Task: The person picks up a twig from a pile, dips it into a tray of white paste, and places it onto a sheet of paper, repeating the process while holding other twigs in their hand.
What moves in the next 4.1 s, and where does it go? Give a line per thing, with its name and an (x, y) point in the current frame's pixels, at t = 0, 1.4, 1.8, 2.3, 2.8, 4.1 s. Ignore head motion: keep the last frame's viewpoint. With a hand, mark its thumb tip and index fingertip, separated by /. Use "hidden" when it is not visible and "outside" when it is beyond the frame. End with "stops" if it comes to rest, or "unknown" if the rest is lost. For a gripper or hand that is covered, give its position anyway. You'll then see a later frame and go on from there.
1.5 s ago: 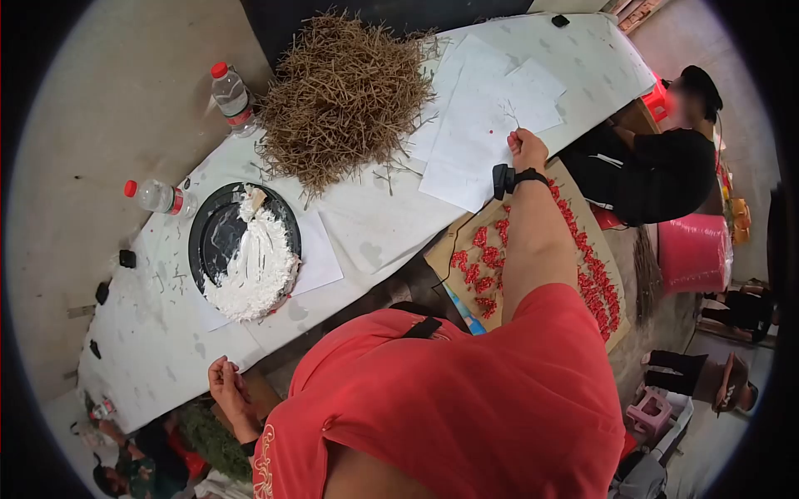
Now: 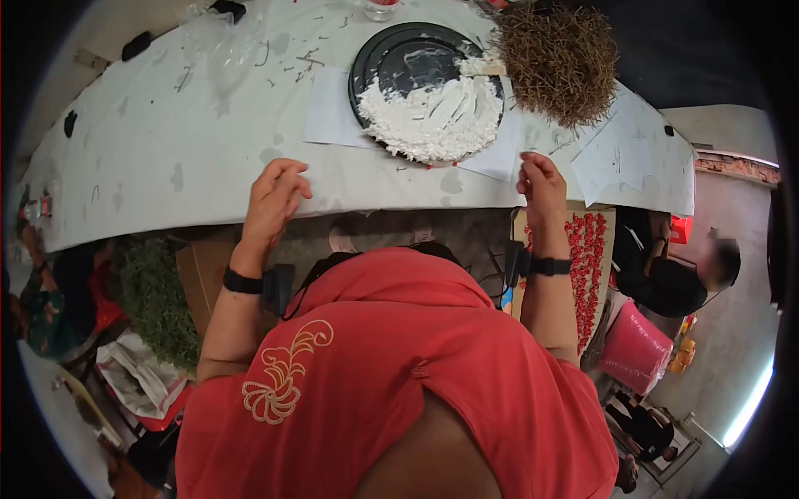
small forked brown twig: (516, 160) (447, 134) (437, 144) (454, 153) (457, 146) (430, 148)
left hand: (298, 170)/(306, 163) (299, 181)/(301, 175) (280, 207)/(281, 200) (261, 218)/(263, 209) (261, 218)/(263, 210) unknown
right hand: (526, 161)/(522, 155) (477, 154)/(473, 147) (463, 159)/(459, 156) (468, 162)/(466, 156) (470, 154)/(468, 147) (452, 155)/(447, 152)

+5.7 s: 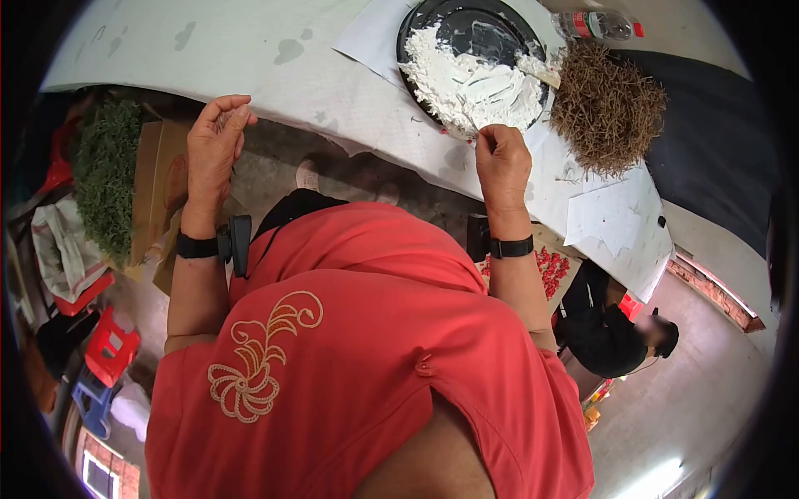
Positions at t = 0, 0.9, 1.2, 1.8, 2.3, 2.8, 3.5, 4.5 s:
small forked brown twig: (469, 117) (483, 117) (459, 134) (472, 120) (498, 109) (472, 119) (576, 162) (615, 228)
right hand: (486, 133)/(489, 132) (495, 139)/(491, 134) (481, 146)/(479, 139) (487, 135)/(489, 134) (510, 133)/(507, 134) (482, 135)/(482, 144) (573, 180)/(567, 180) (606, 232)/(601, 231)

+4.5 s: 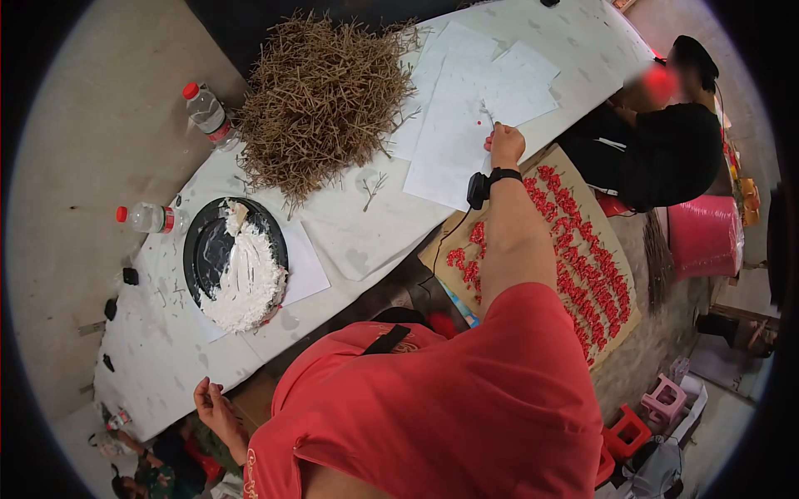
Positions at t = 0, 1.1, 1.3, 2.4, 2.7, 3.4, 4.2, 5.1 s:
small forked brown twig: (487, 114) (462, 133) (462, 133) (462, 133) (462, 133) (462, 133) hidden hidden
small forked brown twig: hidden hidden (242, 371) (222, 346) (220, 350) (231, 327) (217, 327) (251, 309)
small branched brown twig: hidden hidden (235, 364) (217, 348) (212, 348) (184, 373) (193, 367) (200, 368)
left hand: (211, 384)/(206, 378) (216, 345)/(219, 325) (222, 355)/(222, 332) (222, 360)/(230, 348) (214, 356)/(220, 347) (193, 381)/(194, 369) (197, 381)/(198, 374) (200, 382)/(197, 376)
right hand: (497, 122)/(495, 128) (252, 381)/(253, 368) (256, 385)/(258, 377) (238, 365)/(240, 364) (236, 364)/(235, 361) (248, 336)/(240, 333) (234, 338)/(227, 338) (261, 315)/(262, 310)

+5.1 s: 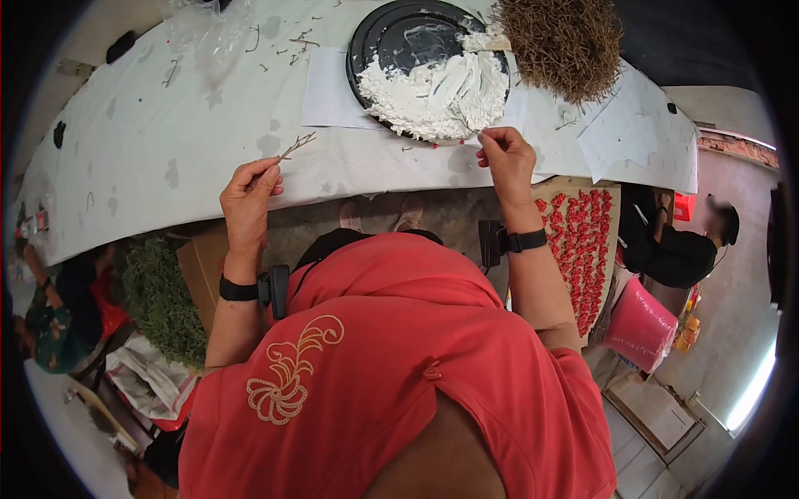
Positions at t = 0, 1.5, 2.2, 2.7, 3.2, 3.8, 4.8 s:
small forked brown twig: (467, 122) (470, 120) (463, 130) (473, 120) (467, 125) (480, 116) (619, 143)
small branched brown twig: (296, 147) (273, 148) (277, 144) (270, 142) (277, 139) (311, 136) (504, 85)
left hand: (274, 170)/(275, 159) (268, 174)/(264, 164) (265, 164)/(262, 155) (260, 161)/(257, 152) (255, 150)/(255, 143) (287, 153)/(281, 145) (509, 105)/(486, 87)
right hand: (482, 136)/(485, 133) (488, 129)/(491, 127) (482, 141)/(480, 134) (489, 130)/(488, 123) (489, 137)/(490, 133) (500, 125)/(500, 121) (619, 152)/(621, 150)

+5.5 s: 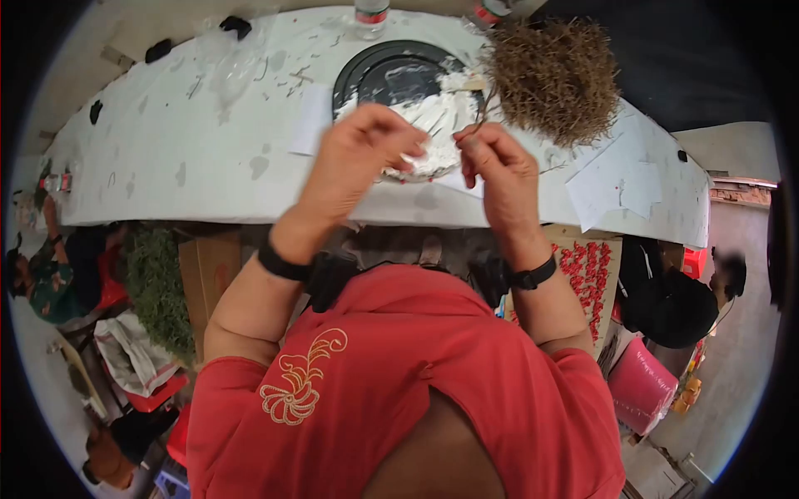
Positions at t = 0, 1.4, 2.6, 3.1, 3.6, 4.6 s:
small branched brown twig: (482, 110) (421, 151) (417, 157) hidden hidden (404, 157)
right hand: (470, 144)/(459, 139) (454, 172)/(451, 171) (438, 176)/(433, 175) unknown

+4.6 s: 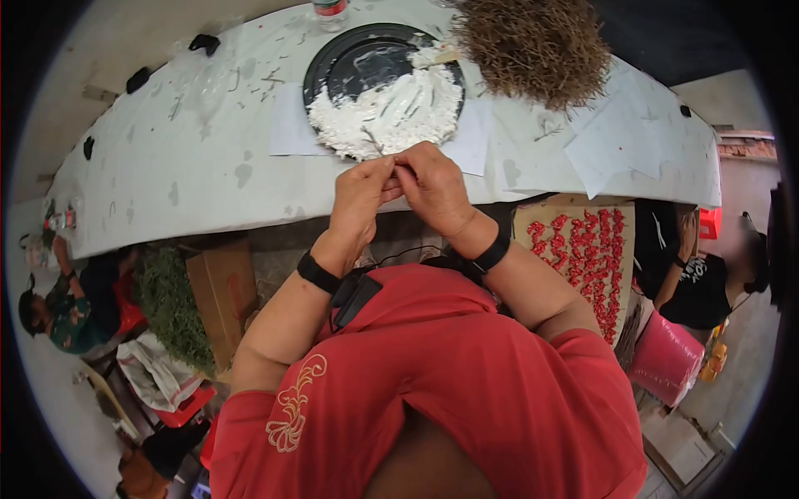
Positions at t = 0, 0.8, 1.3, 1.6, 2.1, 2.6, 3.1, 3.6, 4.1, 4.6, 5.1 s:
small branched brown twig: (375, 142) (337, 138) (348, 138) (343, 126) (353, 143) (345, 142) (341, 148) (333, 133) (347, 144) (339, 144) (338, 133)
small forked brown twig: (548, 128) (548, 124) (543, 175) (542, 185) (527, 185) (518, 190) (516, 194) (514, 201) (509, 202) (507, 202) (505, 217)
left hand: (390, 157)/(402, 159) (341, 162)/(340, 162) (342, 161)/(339, 159) (335, 146)/(329, 143) (337, 151)/(326, 148) (325, 160)/(332, 154) (314, 165)/(325, 154) (318, 151)/(317, 148) (331, 153)/(329, 151) (319, 159)/(326, 153) (321, 149)/(329, 145)
right hand: (403, 168)/(400, 160) (543, 132)/(553, 139) (539, 183)/(542, 183) (538, 194)/(540, 192) (525, 196)/(528, 189) (519, 201)/(522, 194) (518, 204)/(521, 198) (517, 210)/(520, 203) (513, 210)/(516, 204) (512, 213)/(515, 207) (507, 230)/(511, 223)

